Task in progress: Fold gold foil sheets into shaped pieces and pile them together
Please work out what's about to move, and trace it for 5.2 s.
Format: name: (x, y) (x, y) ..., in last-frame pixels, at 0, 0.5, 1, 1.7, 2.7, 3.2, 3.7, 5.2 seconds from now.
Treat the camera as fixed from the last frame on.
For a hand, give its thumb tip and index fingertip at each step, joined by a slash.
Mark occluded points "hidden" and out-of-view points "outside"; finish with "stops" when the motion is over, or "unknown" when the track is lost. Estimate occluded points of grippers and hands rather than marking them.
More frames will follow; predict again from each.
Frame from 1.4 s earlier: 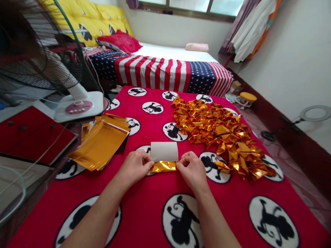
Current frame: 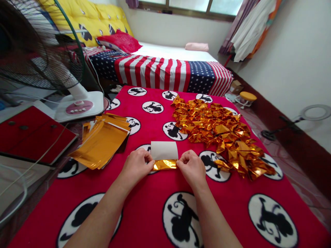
left hand: (152, 161)/(151, 164) (152, 161)/(152, 161) (152, 161)/(156, 162) (157, 168)/(155, 163) (153, 164)/(153, 161) (154, 168)/(154, 163) (195, 190)/(191, 159) (163, 163)/(155, 147)
right hand: (181, 161)/(181, 166) (181, 161)/(180, 163) (177, 162)/(174, 162) (178, 167)/(174, 162) (137, 183)/(154, 151) (162, 181)/(172, 156) (166, 181)/(166, 159) (170, 162)/(178, 142)

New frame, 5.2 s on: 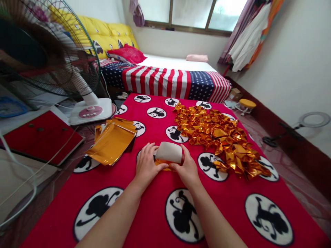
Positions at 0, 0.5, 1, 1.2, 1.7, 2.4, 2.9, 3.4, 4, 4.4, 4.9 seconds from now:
gold foil sheet with white backing: (169, 155) (170, 145) (169, 146) (170, 145) (167, 145) (174, 146) (173, 146) (171, 145) (173, 150) (172, 149) (170, 148)
left hand: (166, 163)/(159, 148) (162, 151)/(163, 153) (159, 150)/(158, 160) (160, 149)/(159, 159) (174, 160)/(173, 157) (167, 156)/(165, 163) (169, 157)/(165, 165) (167, 155)/(164, 164) (170, 157)/(168, 163) (154, 146)/(154, 153) (156, 148)/(155, 140)
right hand: (172, 162)/(180, 144) (173, 153)/(171, 149) (176, 151)/(176, 156) (178, 150)/(177, 156) (174, 152)/(173, 155) (182, 152)/(181, 152) (170, 158)/(174, 168) (181, 156)/(186, 165) (183, 155)/(184, 157) (181, 157)/(185, 160) (179, 156)/(180, 158)

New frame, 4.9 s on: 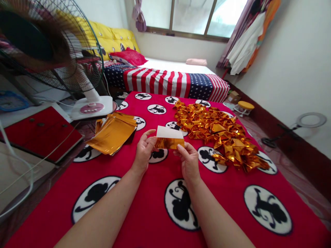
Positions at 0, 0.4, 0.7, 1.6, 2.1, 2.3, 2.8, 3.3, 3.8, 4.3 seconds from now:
gold foil sheet with white backing: (170, 138) (167, 135) (169, 137) (178, 141) (167, 155) (168, 155) (167, 151) (165, 151) (166, 150) (168, 148)
left hand: (156, 137)/(155, 131) (159, 141)/(159, 136) (154, 138)/(161, 140) (158, 142)/(162, 138) (162, 141)/(156, 128) (163, 142)/(163, 138) (166, 150)/(167, 140) (165, 147)/(166, 142) (166, 147)/(166, 145) (165, 146)/(165, 145)
right hand: (178, 145)/(179, 148) (177, 144)/(175, 144) (181, 144)/(177, 143) (188, 142)/(186, 143) (179, 144)/(180, 144) (179, 145)/(181, 141) (173, 149)/(175, 142) (174, 147)/(174, 143) (174, 147)/(173, 145) (176, 146)/(174, 148)

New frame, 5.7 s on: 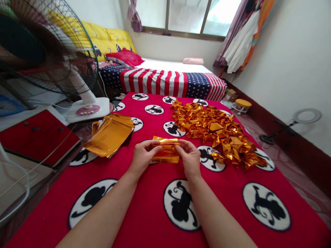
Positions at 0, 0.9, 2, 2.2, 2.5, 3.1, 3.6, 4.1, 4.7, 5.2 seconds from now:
left hand: (163, 147)/(160, 143) (163, 147)/(160, 144) (162, 147)/(160, 144) (163, 147)/(160, 143) (161, 146)/(158, 140) (160, 145)/(157, 141) (159, 145)/(157, 143) (158, 144)/(158, 144) (160, 145)/(155, 139) (160, 145)/(155, 139)
right hand: (176, 145)/(179, 142) (176, 145)/(179, 142) (176, 145)/(177, 145) (177, 145)/(177, 146) (178, 145)/(179, 146) (178, 145)/(179, 145) (178, 145)/(179, 146) (178, 145)/(178, 146) (180, 144)/(180, 148) (179, 144)/(180, 149)

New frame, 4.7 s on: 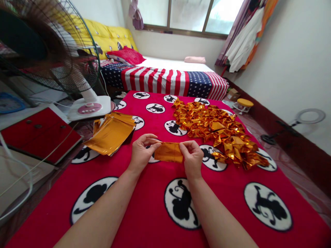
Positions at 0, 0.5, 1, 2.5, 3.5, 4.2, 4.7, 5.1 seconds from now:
gold foil sheet with white backing: (169, 152) (169, 152) (169, 154) (166, 159) stops
left hand: (162, 144)/(156, 138) (162, 144)/(157, 138) (163, 145)/(158, 140) (159, 150)/(160, 150) (160, 151)/(165, 152) (160, 152)/(165, 153) (165, 150)/(165, 152) (165, 152)/(164, 152)
right hand: (181, 143)/(181, 147) (181, 143)/(182, 147) (179, 143)/(180, 147) (176, 150)/(173, 149) (176, 151)/(170, 151) stops

